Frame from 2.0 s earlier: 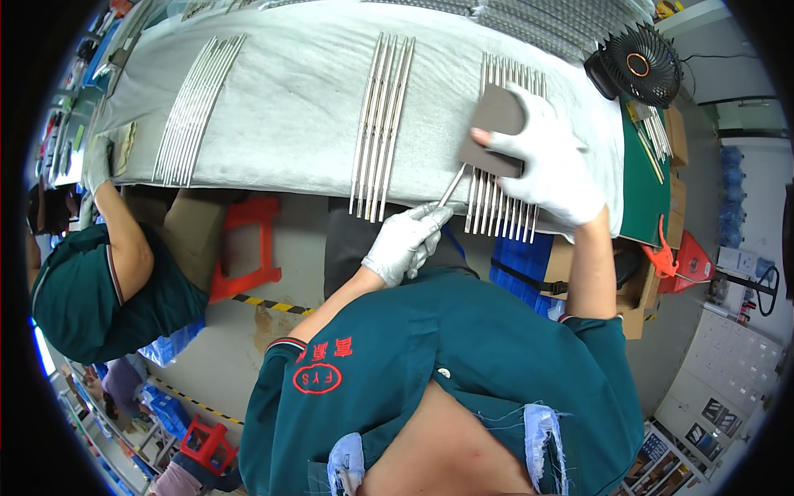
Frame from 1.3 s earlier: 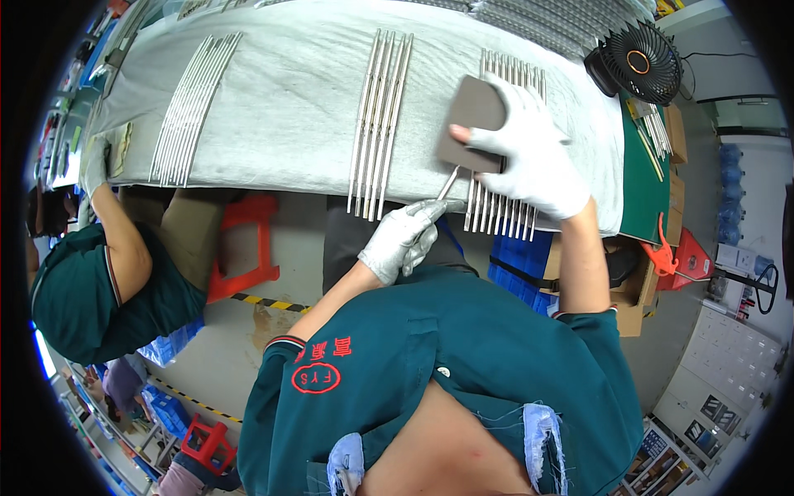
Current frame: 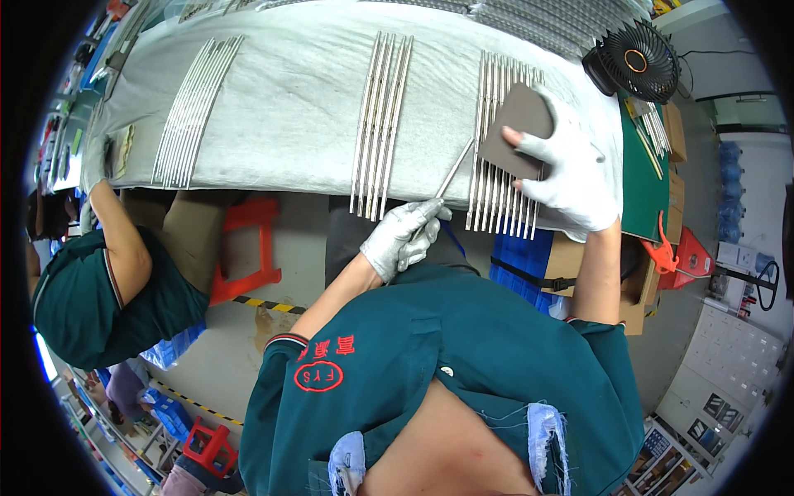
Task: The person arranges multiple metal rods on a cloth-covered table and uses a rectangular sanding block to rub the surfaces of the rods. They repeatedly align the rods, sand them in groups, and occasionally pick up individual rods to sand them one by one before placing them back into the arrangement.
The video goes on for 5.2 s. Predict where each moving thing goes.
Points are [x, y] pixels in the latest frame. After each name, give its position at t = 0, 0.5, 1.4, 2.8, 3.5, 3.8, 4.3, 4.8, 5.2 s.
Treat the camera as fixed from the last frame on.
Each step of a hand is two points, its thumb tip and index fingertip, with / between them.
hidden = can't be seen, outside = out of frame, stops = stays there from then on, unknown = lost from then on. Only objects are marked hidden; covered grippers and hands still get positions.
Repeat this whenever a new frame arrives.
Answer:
brown rectangular sanding block: [516, 130] [471, 114] [482, 39] [485, 19] [436, 22] [419, 5] [439, 6] stops
single metal rod: [435, 201] [428, 206] [388, 198] [426, 180] [422, 143] [440, 136] [452, 140] hidden hidden
small group of metal rods: [381, 125] [381, 125] [381, 125] [381, 125] [381, 125] [381, 125] [402, 120] [481, 147] [517, 152]
large group of metal rods: [506, 149] [506, 149] [506, 149] [506, 149] [506, 149] [506, 149] [506, 149] [530, 159] [551, 163]
left hand: [432, 197]/[445, 218] [428, 193]/[441, 219] [370, 187]/[403, 210] [430, 150]/[439, 207] [424, 164]/[439, 152] [429, 143]/[454, 119] [428, 113]/[388, 81] [494, 133]/[464, 100] [527, 140]/[503, 109]
right hand: [522, 180]/[499, 130] [484, 162]/[458, 118] [482, 40]/[507, 24] [527, 80]/[491, 73] [456, 31]/[464, 15] [439, 17]/[456, 10] [467, 37]/[471, 23] [516, 116]/[515, 75] [541, 91]/[543, 72]

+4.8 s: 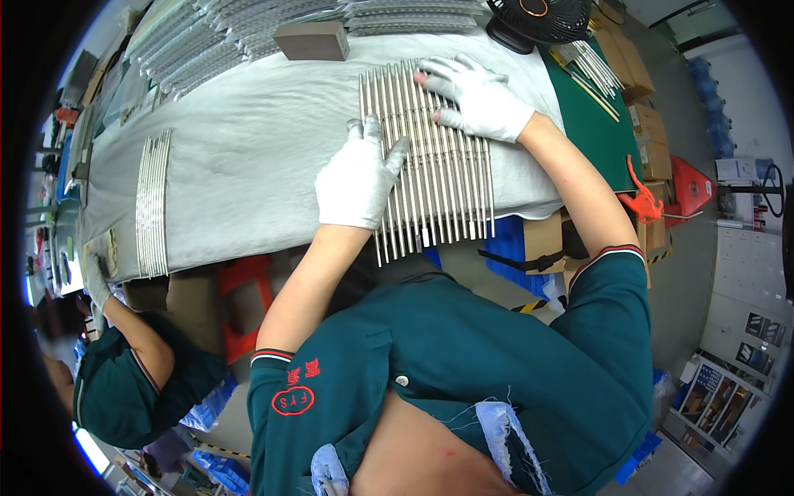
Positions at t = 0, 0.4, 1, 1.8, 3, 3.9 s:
brown rectangular sanding block: [311, 41] [311, 41] [311, 41] [311, 41] [310, 40] [370, 160]
small group of metal rods: [382, 165] [418, 157] [425, 152] [421, 149] hidden hidden
large group of metal rods: [448, 154] [481, 147] [491, 148] [482, 143] [439, 144] [439, 144]
left hand: [402, 142]/[368, 120] [440, 136]/[409, 113] [453, 248]/[446, 180] [469, 253]/[470, 187] [355, 242]/[378, 260] [348, 243]/[380, 234]
right hand: [427, 114]/[414, 72] [449, 77]/[448, 55] [477, 112]/[473, 70] [493, 234]/[494, 218] [333, 47]/[321, 16] [414, 170]/[376, 142]

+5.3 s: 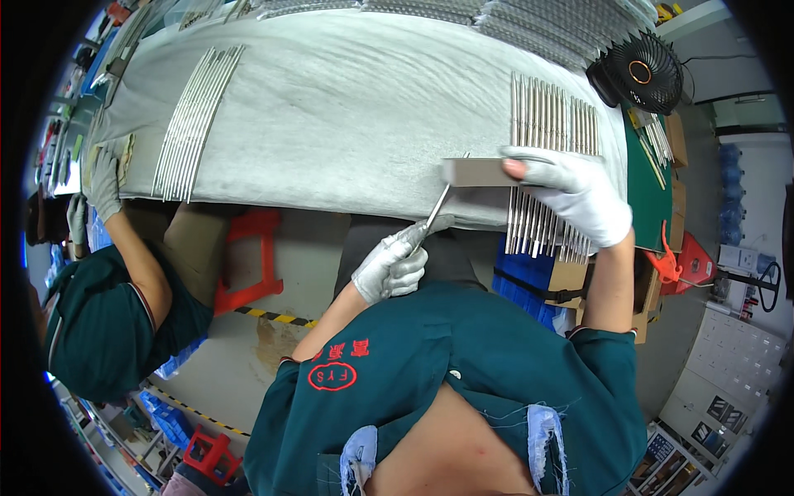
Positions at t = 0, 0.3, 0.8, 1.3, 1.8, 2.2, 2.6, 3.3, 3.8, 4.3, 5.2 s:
brown rectangular sanding block: [484, 172] [478, 163] [513, 177] [440, 170] [446, 171] [490, 56] [469, 48] stops
single metal rod: [423, 232] [423, 231] [424, 232] [424, 229] [424, 227] [421, 226] [393, 202] [485, 172] [506, 188] [507, 175] [511, 162]
large group of metal rods: [553, 155] [553, 155] [553, 155] [553, 155] [553, 155] [553, 155] [553, 155] [563, 176] [570, 179] [582, 182] [571, 179]
left hand: [416, 227]/[444, 222] [416, 228]/[441, 222] [413, 227]/[444, 222] [425, 229]/[439, 222] [428, 231]/[440, 222] [426, 230]/[436, 220] [399, 210]/[404, 200] [475, 178]/[494, 172] [499, 179]/[524, 163] [494, 272]/[517, 182] [513, 259]/[534, 192]
right hand: [520, 184]/[493, 163] [515, 179]/[488, 158] [551, 196]/[532, 168] [506, 181]/[472, 163] [508, 184]/[478, 167] [517, 93]/[513, 39] [524, 93]/[536, 47] [524, 178]/[530, 122] [558, 191]/[560, 144] [543, 179]/[545, 126] [573, 265]/[564, 276]

